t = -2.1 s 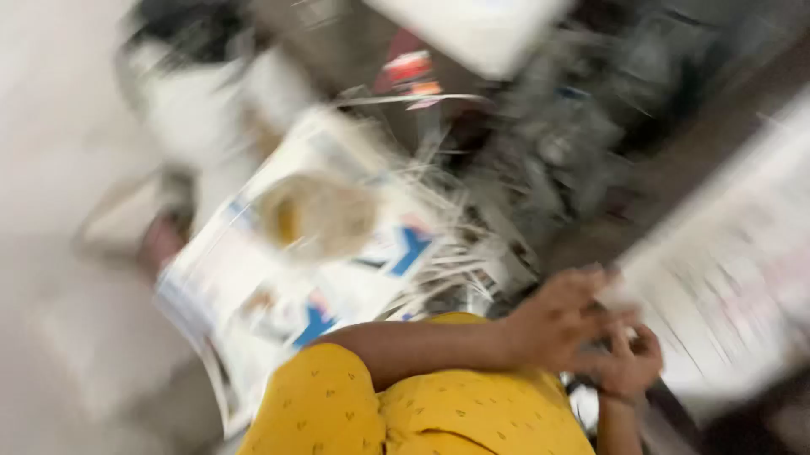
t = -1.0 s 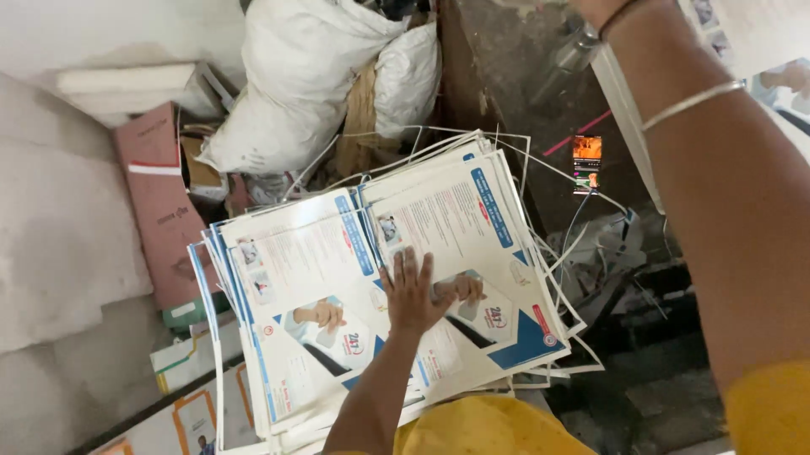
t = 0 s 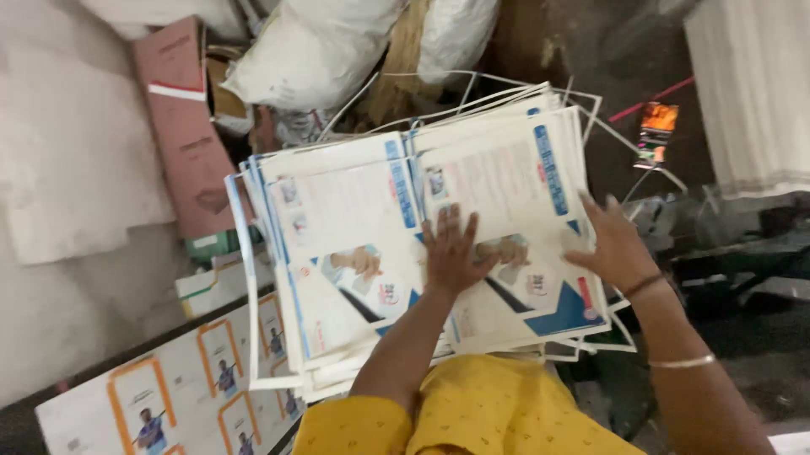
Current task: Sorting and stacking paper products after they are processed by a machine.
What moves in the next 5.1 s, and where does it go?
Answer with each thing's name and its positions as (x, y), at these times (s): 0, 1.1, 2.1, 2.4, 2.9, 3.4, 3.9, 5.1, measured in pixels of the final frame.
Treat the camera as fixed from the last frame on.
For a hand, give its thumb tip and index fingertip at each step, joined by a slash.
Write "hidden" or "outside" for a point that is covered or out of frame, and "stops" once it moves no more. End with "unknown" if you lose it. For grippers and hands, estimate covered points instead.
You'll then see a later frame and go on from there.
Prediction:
left hand: (494, 255)/(472, 213) (478, 246)/(469, 206) (478, 267)/(461, 224) (480, 271)/(464, 228) (480, 267)/(463, 225) stops
right hand: (570, 256)/(583, 196) outside outside outside outside outside outside outside

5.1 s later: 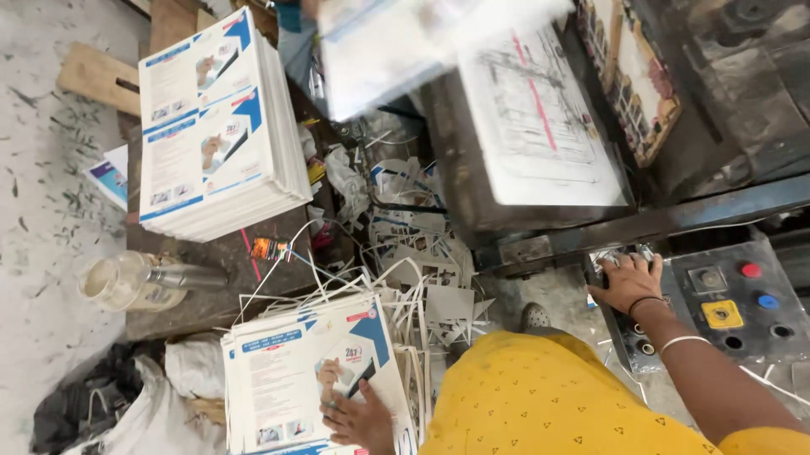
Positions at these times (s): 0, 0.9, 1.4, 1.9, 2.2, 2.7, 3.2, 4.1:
blue and white printed sheet: hidden hidden hidden hidden hidden (580, 71) (430, 174) hidden
white paper trim strip: hidden hidden hidden hidden hidden (625, 144) (625, 144) (543, 137)
left hand: (361, 381)/(330, 395) (324, 417)/(289, 449) (260, 451)/outside (335, 368)/(306, 362) (584, 183)/(562, 146) (636, 127)/(562, 122) (389, 258)/(385, 260) unknown
right hand: (590, 292)/(601, 261) (516, 329)/(504, 297) (445, 370)/(458, 363) (485, 328)/(490, 330) (532, 287)/(540, 291) (612, 203)/(612, 205) (574, 240)/(557, 251) (535, 181)/(537, 171)

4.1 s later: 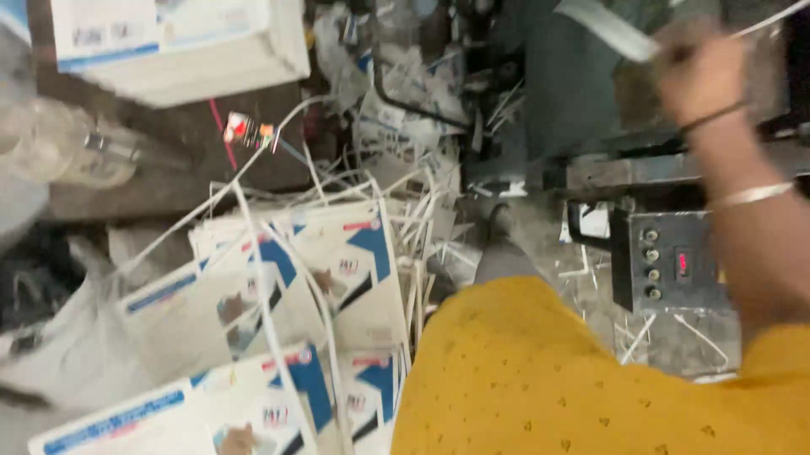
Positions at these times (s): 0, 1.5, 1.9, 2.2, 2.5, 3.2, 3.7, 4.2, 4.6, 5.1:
blue and white printed sheet: hidden (271, 374) (309, 363) (300, 395) (300, 373) (305, 353) (419, 207) (419, 207) hidden hidden
blue and white printed sheet: hidden hidden hidden hidden hidden hidden outside outside (365, 286) (308, 414)
white paper trim strip: (626, 38) hidden hidden hidden (486, 71) (486, 71) hidden hidden hidden hidden
right hand: (626, 88)/(631, 76) (497, 178)/(488, 165) (420, 248)/(375, 222) (421, 243)/(361, 216) (383, 259)/(349, 221) (382, 209)/(374, 188) (513, 241)/(507, 233) (572, 192)/(554, 198) (489, 164)/(475, 170) (421, 240)/(376, 212)

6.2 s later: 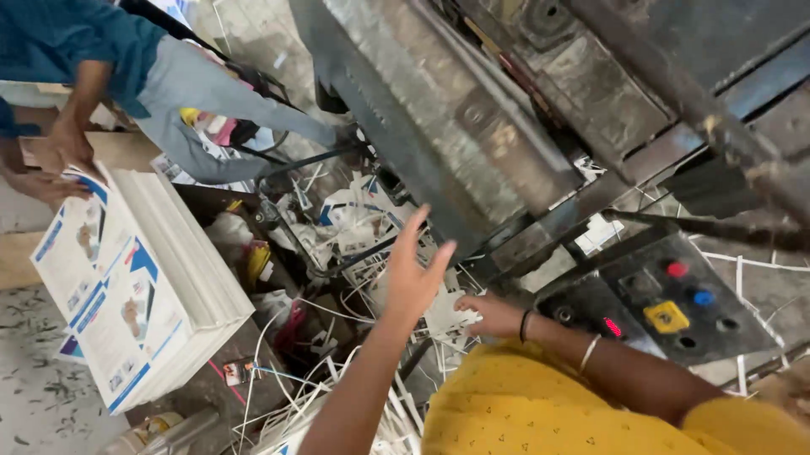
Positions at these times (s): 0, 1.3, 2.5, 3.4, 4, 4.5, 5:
blue and white printed sheet: hidden outside (339, 423) (339, 423) hidden hidden hidden
blue and white printed sheet: hidden hidden hidden (370, 274) outside outside outside
left hand: (444, 244)/(418, 210) outside (415, 303)/(388, 283) (316, 401)/(309, 394) outside outside unknown
right hand: (468, 334)/(459, 308) (342, 390)/(334, 377) (498, 327)/(496, 311) (509, 237)/(498, 261) (368, 375)/(348, 357) (400, 356)/(380, 359) (536, 330)/(527, 309)

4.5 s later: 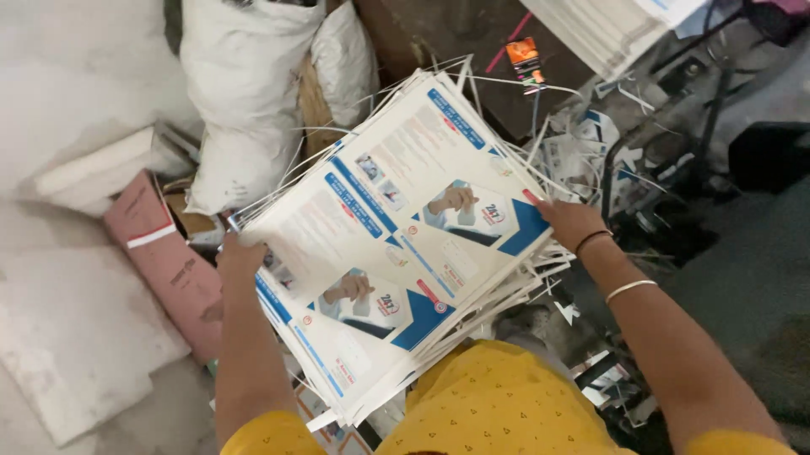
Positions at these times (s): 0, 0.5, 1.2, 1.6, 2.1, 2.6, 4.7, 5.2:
blue and white printed sheet: (395, 240) (464, 198) (464, 198) (464, 198) hidden hidden hidden hidden
blue and white printed sheet: hidden hidden outside (742, 231) (381, 206) (354, 219) (507, 191) (507, 191)
right hand: (556, 230)/(546, 206) (582, 360)/(589, 347) (644, 375)/(642, 361) (647, 369)/(612, 353) (568, 194)/(564, 174) (528, 218)/(508, 168) outside (563, 354)/(561, 355)

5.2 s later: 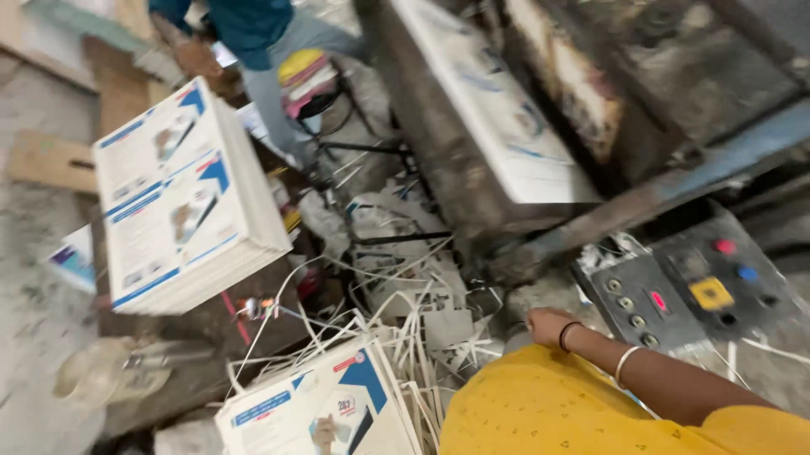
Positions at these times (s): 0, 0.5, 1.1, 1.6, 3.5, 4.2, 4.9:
blue and white printed sheet: (500, 95) hidden hidden (495, 85) (342, 379) (342, 379) hidden
blue and white printed sheet: hidden hidden hidden hidden hidden (532, 63) (387, 404)
right hand: (533, 329)/(535, 329) (529, 281)/(530, 278) (555, 273)/(550, 266) (563, 273)/(559, 269) (542, 296)/(535, 287) (577, 242)/(573, 247) (470, 285)/(461, 292)

